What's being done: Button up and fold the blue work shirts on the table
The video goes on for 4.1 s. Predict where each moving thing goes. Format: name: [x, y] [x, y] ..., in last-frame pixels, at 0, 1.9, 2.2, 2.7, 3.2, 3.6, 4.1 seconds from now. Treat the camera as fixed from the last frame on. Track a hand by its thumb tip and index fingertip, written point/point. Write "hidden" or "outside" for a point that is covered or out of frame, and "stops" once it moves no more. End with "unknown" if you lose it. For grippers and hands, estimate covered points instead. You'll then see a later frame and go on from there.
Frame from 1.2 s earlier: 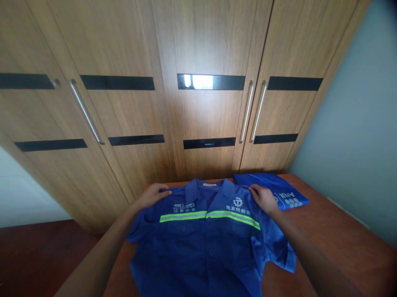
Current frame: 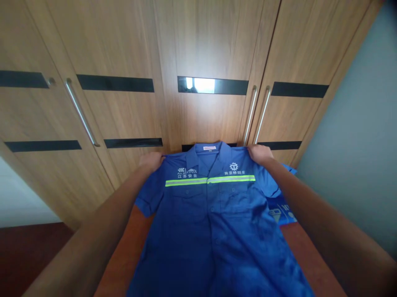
blue short-sleeved work shirt with reflective stripe: [211, 227] [210, 245] [210, 245] [209, 257] [209, 260] [209, 255] [208, 236]
left hand: [165, 158]/[163, 158] [148, 201]/[149, 196] [163, 254]/[164, 234] outside/[159, 266] unknown
right hand: [248, 150]/[248, 151] [255, 220]/[249, 209] [267, 257]/[259, 242] outside/[248, 268] outside/[255, 285] [233, 206]/[231, 205] [225, 176]/[223, 175]

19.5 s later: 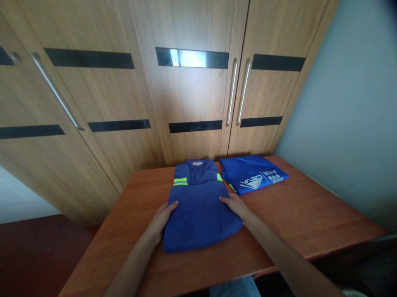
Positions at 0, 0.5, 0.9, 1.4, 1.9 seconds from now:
blue short-sleeved work shirt with reflective stripe: [200, 210] [200, 206] [199, 204] [201, 222] [200, 223]
left hand: [181, 203]/[184, 202] [181, 195]/[183, 192] [180, 190]/[180, 184] [175, 210]/[175, 197] [188, 205]/[189, 196]
right hand: [218, 197]/[216, 198] [222, 190]/[219, 188] [217, 184]/[217, 179] [222, 199]/[219, 184] [208, 202]/[201, 195]

